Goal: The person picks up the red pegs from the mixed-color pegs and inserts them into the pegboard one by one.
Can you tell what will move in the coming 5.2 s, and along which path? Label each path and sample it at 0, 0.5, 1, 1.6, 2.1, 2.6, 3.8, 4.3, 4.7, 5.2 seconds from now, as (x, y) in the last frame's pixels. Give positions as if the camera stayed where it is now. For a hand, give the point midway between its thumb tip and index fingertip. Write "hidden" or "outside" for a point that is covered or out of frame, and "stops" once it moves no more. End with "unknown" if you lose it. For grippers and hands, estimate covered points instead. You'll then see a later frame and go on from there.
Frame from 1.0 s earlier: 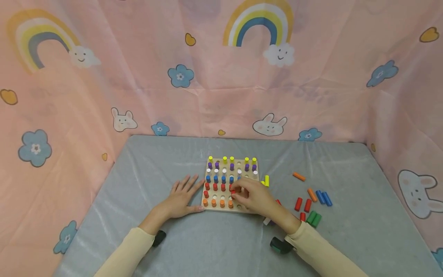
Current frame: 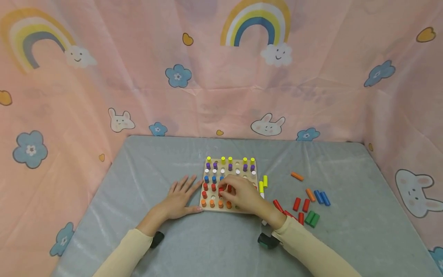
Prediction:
red peg: (222, 189) (217, 191) (215, 191) (214, 193) stops
right hand: (225, 190) (221, 191) (219, 192) (218, 192) (218, 191) (217, 193) (217, 193) (225, 191) (243, 189) (266, 191)

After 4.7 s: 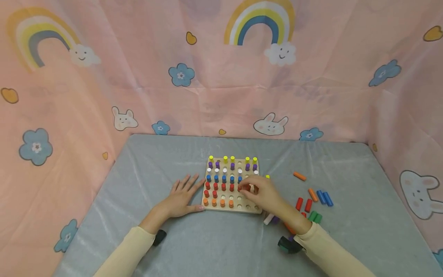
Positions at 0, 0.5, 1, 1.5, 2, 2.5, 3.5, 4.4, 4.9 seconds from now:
red peg: (280, 206) (280, 206) (280, 206) (279, 202) (275, 195) (269, 189) (255, 187) (244, 188) (240, 188)
right hand: (245, 189) (269, 191) (279, 197) (279, 201) (275, 195) (271, 191) (257, 188) (247, 188) (242, 189)

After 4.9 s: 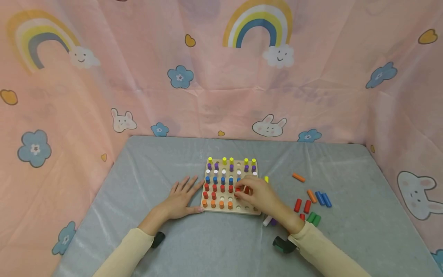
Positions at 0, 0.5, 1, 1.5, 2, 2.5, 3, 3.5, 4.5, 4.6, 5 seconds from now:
red peg: (239, 189) (234, 189) (230, 189) (226, 191) (225, 192) (223, 194) stops
right hand: (241, 191) (236, 190) (233, 190) (230, 191) (229, 193) (227, 193) (226, 195) (226, 196) (235, 194) (239, 194) (254, 195)

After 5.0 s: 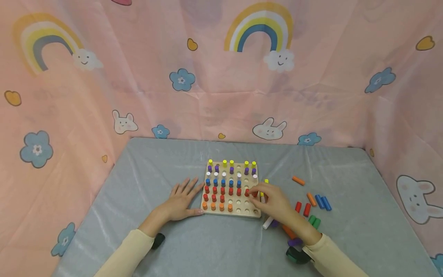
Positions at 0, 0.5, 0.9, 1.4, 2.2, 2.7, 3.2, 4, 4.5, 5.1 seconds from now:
red peg: (291, 219) (291, 219) (291, 219) (291, 219) (288, 215) (287, 212) (284, 206) (278, 206) (274, 202) (267, 198)
right hand: (254, 197) (272, 201) (284, 205) (289, 211) (288, 215) (287, 213) (286, 206) (280, 206) (276, 203) (268, 198)

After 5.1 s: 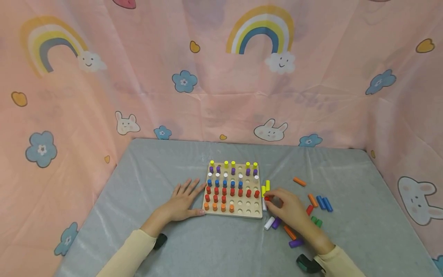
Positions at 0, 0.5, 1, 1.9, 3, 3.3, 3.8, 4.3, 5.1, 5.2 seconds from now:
red peg: (269, 199) (263, 196) (254, 195) (244, 196) (235, 197) (234, 197) (233, 198) stops
right hand: (270, 199) (265, 197) (258, 195) (248, 196) (239, 197) stops

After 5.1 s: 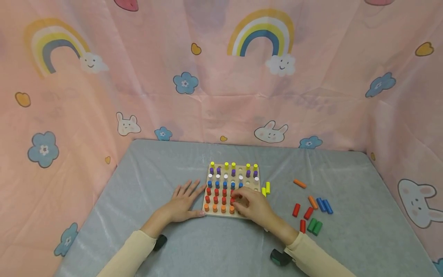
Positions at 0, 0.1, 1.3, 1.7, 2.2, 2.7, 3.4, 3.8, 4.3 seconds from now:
right hand: (238, 200) (239, 199) (282, 195) (293, 195) (301, 201) (302, 203) (297, 202) stops

